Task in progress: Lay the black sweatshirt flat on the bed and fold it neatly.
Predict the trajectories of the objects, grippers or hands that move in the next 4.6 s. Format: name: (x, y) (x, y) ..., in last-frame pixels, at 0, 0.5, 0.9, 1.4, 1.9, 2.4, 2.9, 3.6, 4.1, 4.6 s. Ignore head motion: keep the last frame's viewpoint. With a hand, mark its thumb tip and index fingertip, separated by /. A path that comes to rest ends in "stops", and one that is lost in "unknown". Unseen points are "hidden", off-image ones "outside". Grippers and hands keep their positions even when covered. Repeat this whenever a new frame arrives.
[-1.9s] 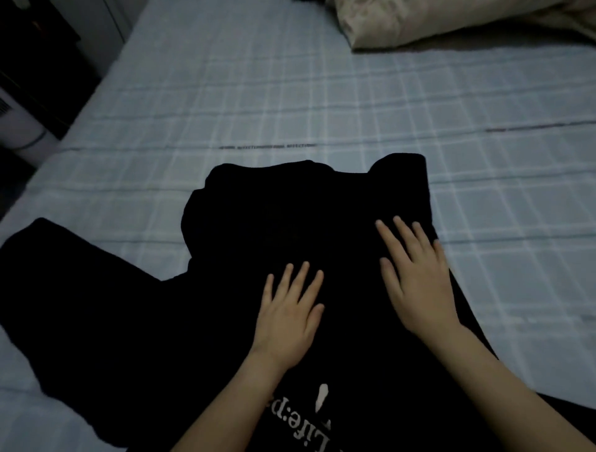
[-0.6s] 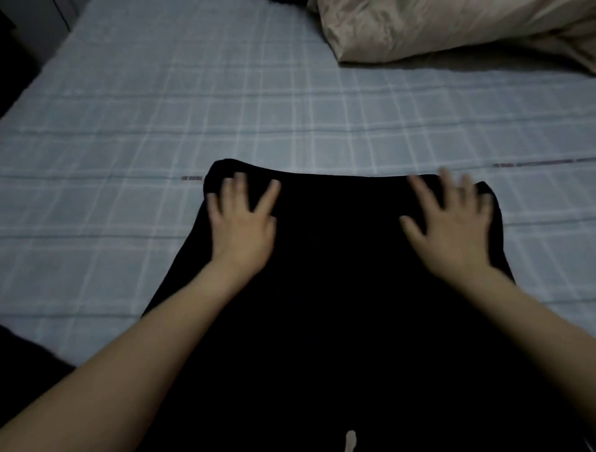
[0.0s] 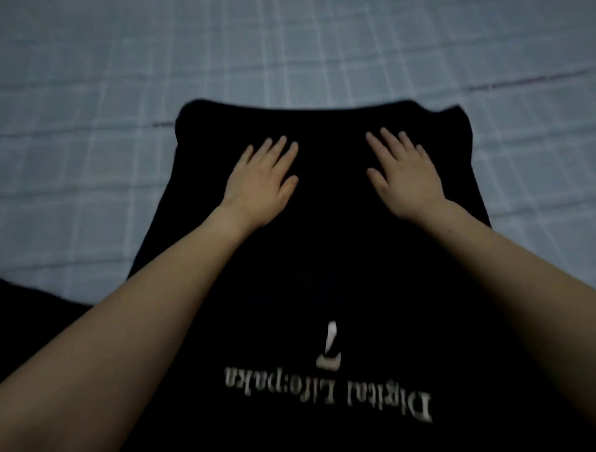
black hooded sweatshirt: (326, 298) (326, 298) (326, 298) (326, 298) (334, 306) (333, 295) (331, 307) (329, 290) (328, 282) (331, 277)
left hand: (293, 178)/(291, 145) (307, 320)/(305, 280) outside/(295, 407) outside outside outside outside (206, 432)/(201, 388) (224, 388)/(220, 373) (268, 329)/(265, 300)
right hand: (372, 167)/(374, 134) (356, 334)/(355, 295) outside/(330, 420) outside outside outside outside outside/(332, 411) (330, 425)/(343, 371) (443, 367)/(443, 354)

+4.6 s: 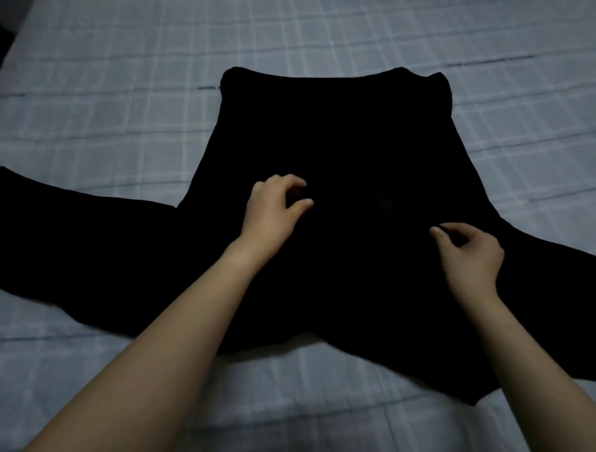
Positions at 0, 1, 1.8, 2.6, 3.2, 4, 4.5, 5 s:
black hooded sweatshirt: (340, 224) (340, 217) (340, 217) (340, 217) (340, 217) (293, 225) (290, 229) (309, 228)
left hand: (311, 195)/(306, 181) (320, 299)/(320, 258) (326, 303)/(321, 258) (244, 259)/(242, 227) (78, 275)/(87, 243) outside outside/(0, 191) (50, 248)/(49, 220)
right hand: (436, 226)/(436, 224) (364, 308)/(366, 270) (358, 304)/(356, 259) (280, 250)/(285, 221) (134, 260)/(140, 230) (138, 260)/(142, 229) (136, 261)/(141, 231) (58, 209)/(73, 182)

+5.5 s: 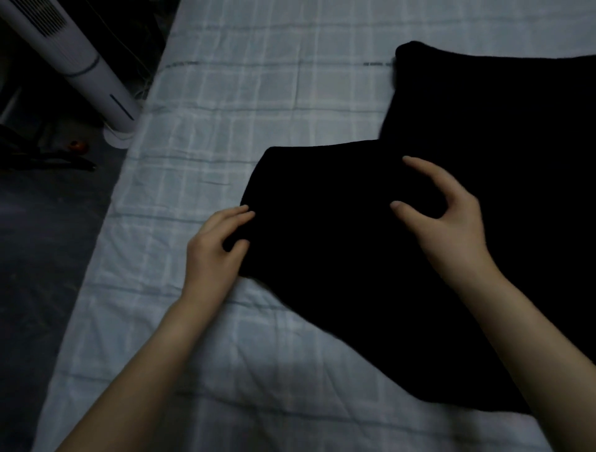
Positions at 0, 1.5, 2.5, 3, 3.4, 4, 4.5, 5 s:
black hooded sweatshirt: (484, 238) (463, 230) (463, 230) (463, 230) (536, 259) (535, 236) (509, 243) (528, 243)
left hand: (240, 240)/(252, 211) (536, 279)/(525, 240) outside outside outside outside (586, 259)/(558, 223) (445, 257)/(439, 225)
right hand: (393, 202)/(403, 160) (583, 264)/(577, 227) outside outside outside outside outside (513, 205)/(544, 149)

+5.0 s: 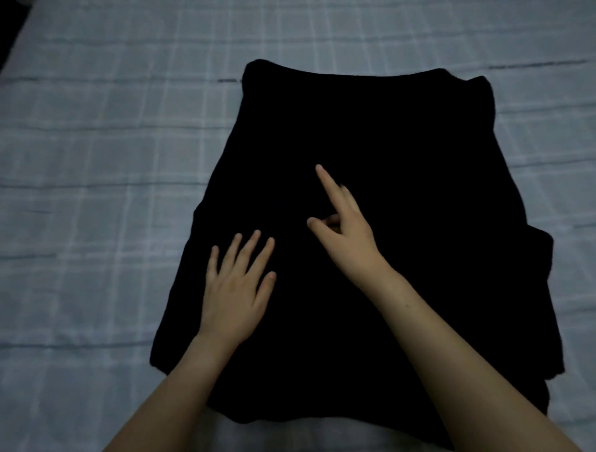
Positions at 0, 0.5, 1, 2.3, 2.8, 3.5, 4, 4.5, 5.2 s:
black hooded sweatshirt: (363, 247) (345, 239) (345, 239) (345, 239) (345, 239) (345, 239) (345, 239) (355, 208) (353, 235)
left hand: (270, 271)/(269, 239) (311, 214)/(309, 189) (291, 175)/(277, 150) (306, 271)/(308, 235) (305, 280)/(306, 241) (295, 218)/(305, 189) (317, 91)/(327, 64) (309, 85)/(315, 72) (319, 116)/(314, 97)
right hand: (309, 217)/(320, 165) (346, 233)/(344, 204) (427, 248)/(422, 216) (397, 296)/(404, 259) (402, 305)/(408, 266) (421, 251)/(420, 222) (385, 96)/(379, 66) (393, 99)/(379, 67) (429, 137)/(419, 127)

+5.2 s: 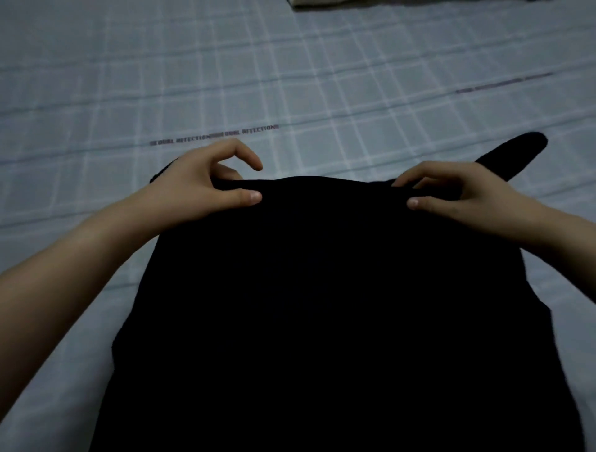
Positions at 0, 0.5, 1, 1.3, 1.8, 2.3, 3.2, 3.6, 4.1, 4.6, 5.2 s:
black hooded sweatshirt: (335, 317) (337, 427) (350, 419) (361, 429) (350, 431) outside stops
left hand: (267, 198)/(259, 170) outside/(256, 376) outside outside outside outside/(295, 376) outside/(231, 393) outside/(238, 397) (462, 367)/(453, 317) outside/(458, 393) (175, 448)/(173, 385)
right hand: (410, 203)/(396, 192) outside/(515, 438) outside outside outside outside/(369, 382) outside/(424, 392) outside/(429, 401) (500, 347)/(497, 300) (525, 445)/(518, 382) outside/(199, 442)

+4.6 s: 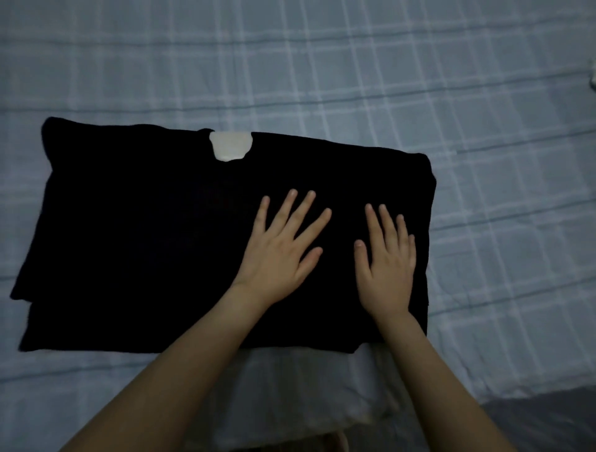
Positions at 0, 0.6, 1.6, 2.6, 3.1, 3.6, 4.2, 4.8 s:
black hooded sweatshirt: (228, 242) (228, 242) (228, 242) (242, 239) (324, 230) (342, 237) (355, 244) (355, 244)
left hand: (317, 246)/(324, 209) (103, 213)/(103, 176) (47, 147)/(41, 140) (108, 245)/(105, 143) (403, 267)/(411, 194) (439, 261)/(450, 220) (341, 215)/(325, 165) (347, 217)/(340, 168)
right hand: (360, 242)/(370, 207) (119, 241)/(115, 196) (37, 262)/(46, 217) (302, 242)/(321, 200) (411, 267)/(420, 233) (477, 258)/(477, 231) (375, 215)/(394, 173) (353, 263)/(376, 224)

